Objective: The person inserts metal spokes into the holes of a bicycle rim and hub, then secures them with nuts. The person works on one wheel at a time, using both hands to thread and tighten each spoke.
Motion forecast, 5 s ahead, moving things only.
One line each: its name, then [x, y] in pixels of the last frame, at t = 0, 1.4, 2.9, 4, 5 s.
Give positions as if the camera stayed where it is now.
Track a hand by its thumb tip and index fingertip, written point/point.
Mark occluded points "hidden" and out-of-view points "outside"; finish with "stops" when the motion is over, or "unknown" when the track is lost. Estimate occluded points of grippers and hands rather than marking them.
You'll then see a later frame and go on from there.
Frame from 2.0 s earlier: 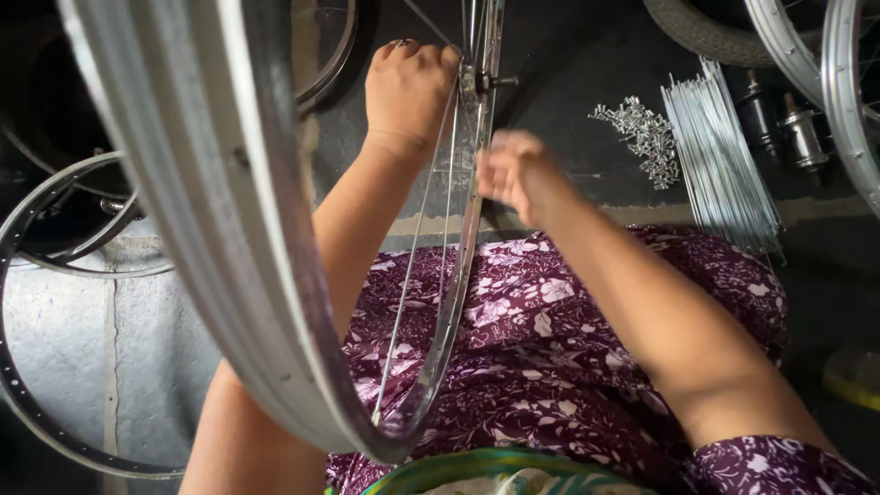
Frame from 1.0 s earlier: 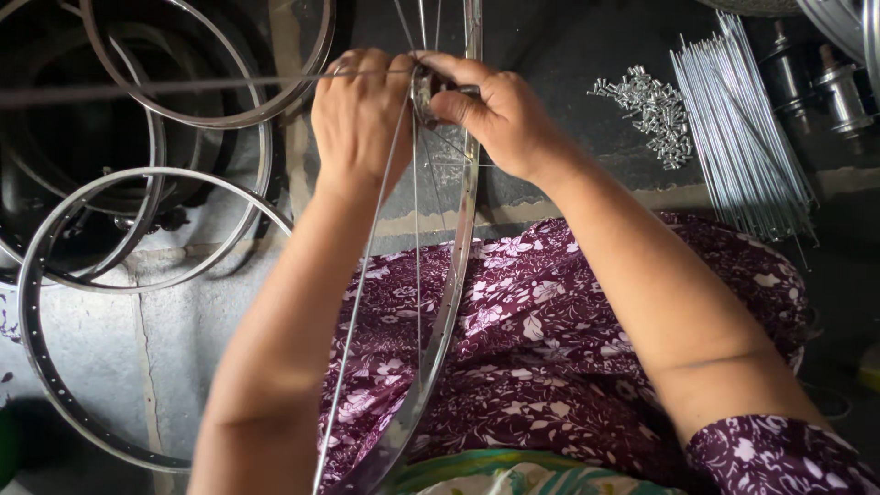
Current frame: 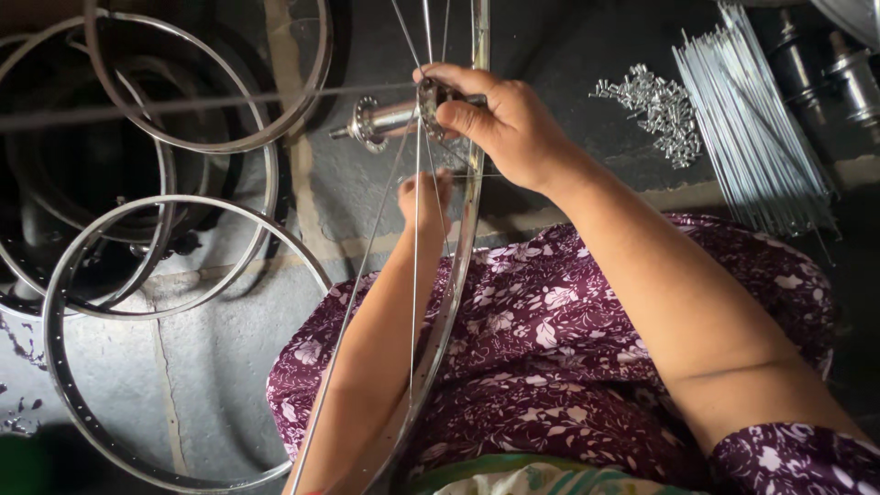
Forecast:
partly laced silver bicycle wheel with hub: [415, 113] [391, 123] [423, 100] [428, 126] [425, 121]
thin metal spoke: [465, 176] [323, 172] [482, 108] [507, 113] [587, 34]
left hand: [425, 168]/[426, 171] [243, 206]/[250, 205] [415, 121]/[417, 91] [421, 138]/[408, 118] [421, 138]/[410, 117]
right hand: [440, 112]/[423, 72] [422, 126]/[405, 88] [441, 109]/[422, 74] [466, 142]/[469, 125] [484, 109]/[485, 105]

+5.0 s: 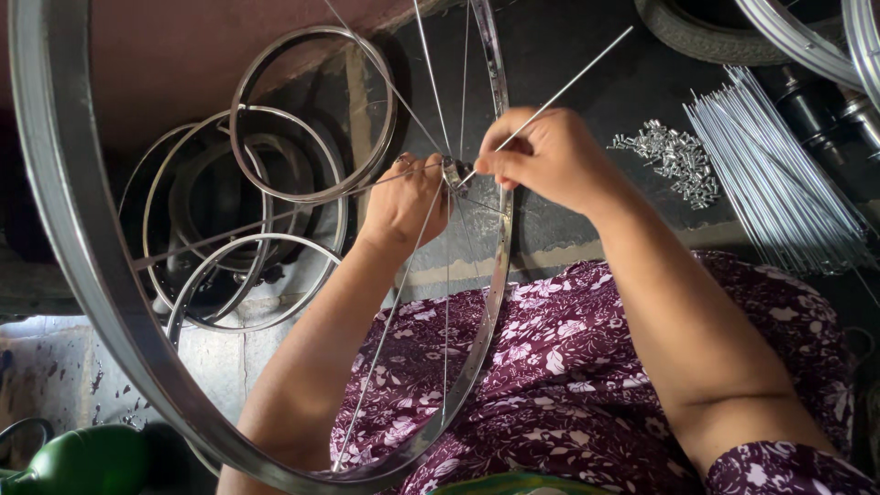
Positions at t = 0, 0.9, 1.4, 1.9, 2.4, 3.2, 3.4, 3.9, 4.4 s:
thin metal spoke: [545, 107] [549, 91] [571, 110] [451, 176] [348, 234] [404, 272] [388, 303] [385, 310] [384, 312]
left hand: [445, 188]/[436, 172] [446, 190]/[439, 175] [452, 186]/[445, 174] [457, 183]/[449, 177] [465, 186]/[468, 176] [440, 190]/[437, 177] [440, 196]/[438, 185] [454, 195]/[443, 181] [446, 199]/[438, 184]
right hand: [483, 164]/[485, 161] [542, 87]/[539, 94] [520, 136]/[522, 148] [423, 218]/[396, 204] [407, 218]/[369, 200] [382, 275]/[379, 273] [383, 317]/[380, 305] stops

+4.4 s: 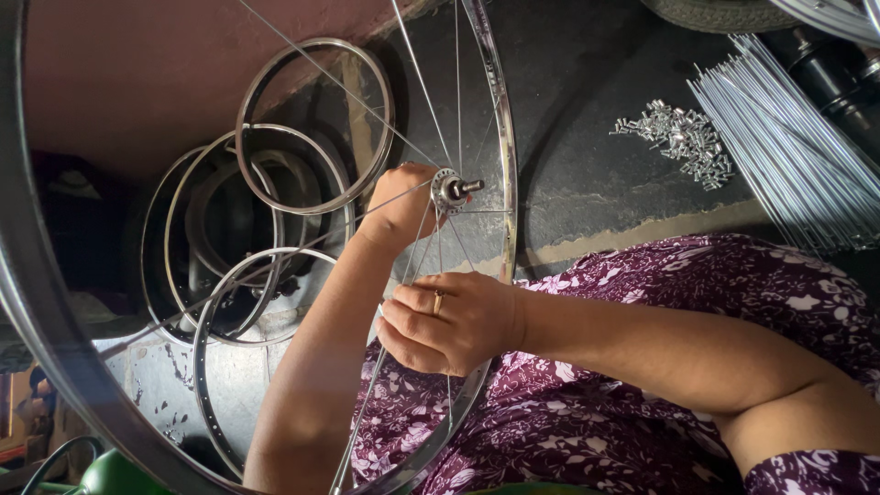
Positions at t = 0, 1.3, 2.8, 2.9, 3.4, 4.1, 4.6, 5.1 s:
thin metal spoke: [386, 330] [416, 338] [628, 140] [633, 125] [621, 119] [579, 120] [619, 119] [564, 122]
left hand: [449, 205]/[440, 190] [441, 205]/[445, 195] [452, 205]/[453, 190] [452, 203]/[453, 190] [450, 205]/[451, 191] [450, 204]/[452, 192] [473, 205]/[456, 191] [452, 204]/[451, 192]
right hand: [389, 336]/[381, 328] [399, 328]/[397, 321] [477, 207]/[453, 201] [477, 204]/[455, 194] [478, 201]/[455, 181] [473, 197]/[451, 176] [490, 203]/[486, 188] [473, 194]/[476, 183]

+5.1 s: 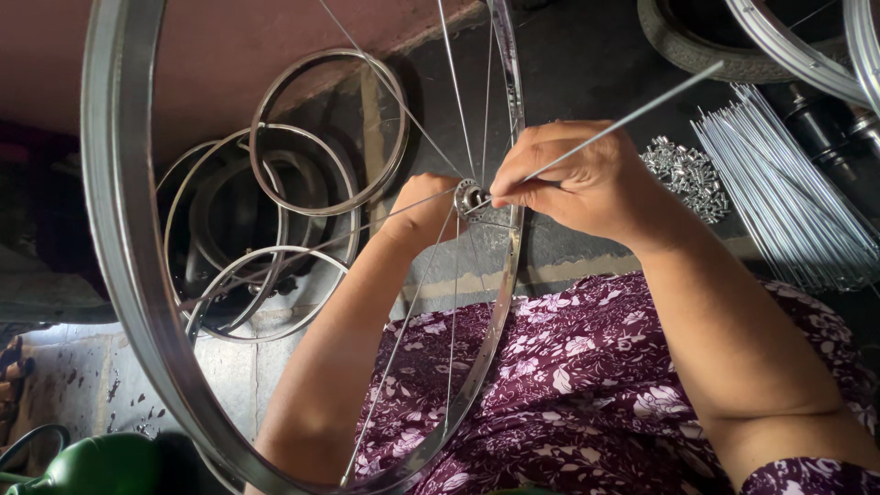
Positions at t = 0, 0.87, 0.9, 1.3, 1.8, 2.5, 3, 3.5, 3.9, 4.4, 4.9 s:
partly laced silver bicycle wheel with hub: [467, 198] [467, 194] [468, 193] [478, 188] [476, 187] [478, 189] [479, 187] [479, 188] [482, 186] [484, 183] [492, 185]
thin metal spoke: [584, 144] [488, 228] [502, 212] [610, 146] [587, 181] [630, 131] [634, 141] [618, 198] [517, 324] [394, 268] [373, 266]
left hand: [460, 216]/[460, 205] [468, 212]/[466, 200] [468, 211]/[466, 200] [469, 206]/[468, 192] [463, 202]/[461, 193] [465, 205]/[463, 198] [465, 207]/[463, 198] [468, 205]/[463, 197] [468, 212]/[462, 201] [473, 203]/[472, 189] [476, 200]/[475, 186]
right hand: [492, 204]/[497, 194] [467, 210]/[460, 185] [467, 205]/[462, 185] [558, 157]/[556, 156] [567, 167]/[572, 175] [596, 138]/[592, 151] [593, 149]/[591, 161] [569, 196]/[565, 198] [500, 302]/[484, 293] [393, 284]/[358, 232] [383, 288]/[327, 297]

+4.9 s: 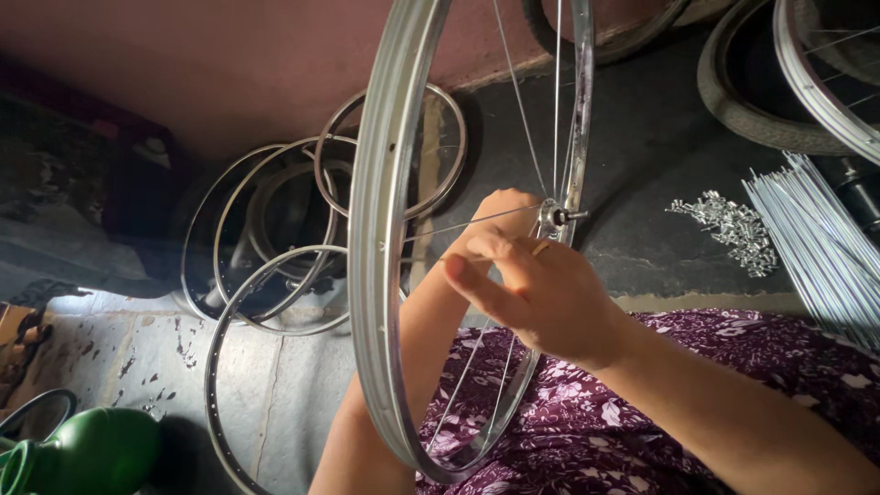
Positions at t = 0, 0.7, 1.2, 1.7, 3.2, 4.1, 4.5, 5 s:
partly laced silver bicycle wheel with hub: [550, 216] [560, 213] [528, 228] [476, 215] [545, 240] [550, 224] [550, 211] [553, 215]
thin metal spoke: [478, 252] [492, 229] [469, 195] [458, 117] [440, 200] [439, 280] [437, 273] [431, 279]
small metal spoke nut: hidden hidden hidden hidden hidden hidden [698, 211] [674, 178]
left hand: [533, 227]/[533, 214] [543, 217]/[546, 202] [548, 210]/[552, 194] [420, 147]/[422, 113] [346, 242]/[415, 126] [362, 384]/[389, 275] [346, 397]/[367, 274] [344, 400]/[365, 282]
right hand: [471, 279]/[449, 266] [488, 229]/[505, 228] [489, 218]/[475, 205] [471, 150]/[467, 134] [547, 172]/[539, 158] [667, 210]/[661, 212] [697, 215]/[693, 215] [673, 183]/[665, 173]

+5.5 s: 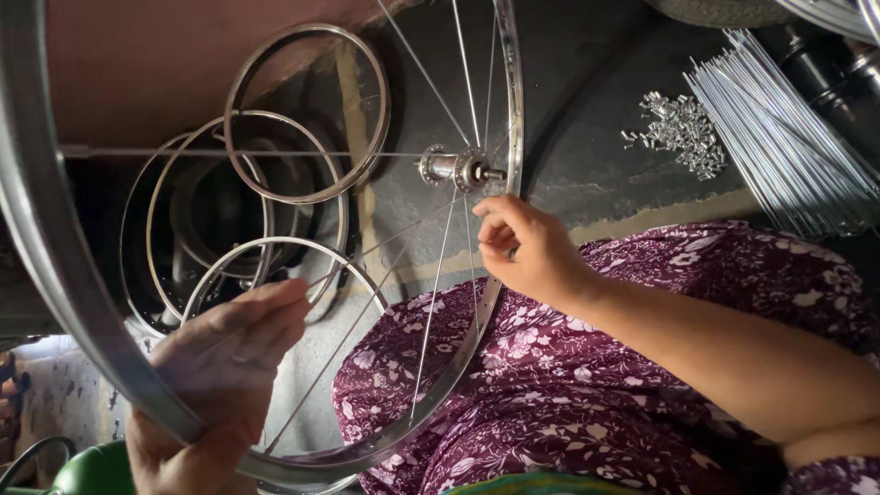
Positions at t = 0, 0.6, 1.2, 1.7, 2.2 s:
left hand: [250, 424]/[241, 310] [242, 430]/[226, 311] [240, 439]/[226, 315] [242, 438]/[227, 314] [248, 432]/[230, 323]
right hand: [479, 238]/[479, 213] [475, 255]/[486, 199] [472, 254]/[467, 191] [474, 251]/[462, 188] [472, 245]/[461, 183]

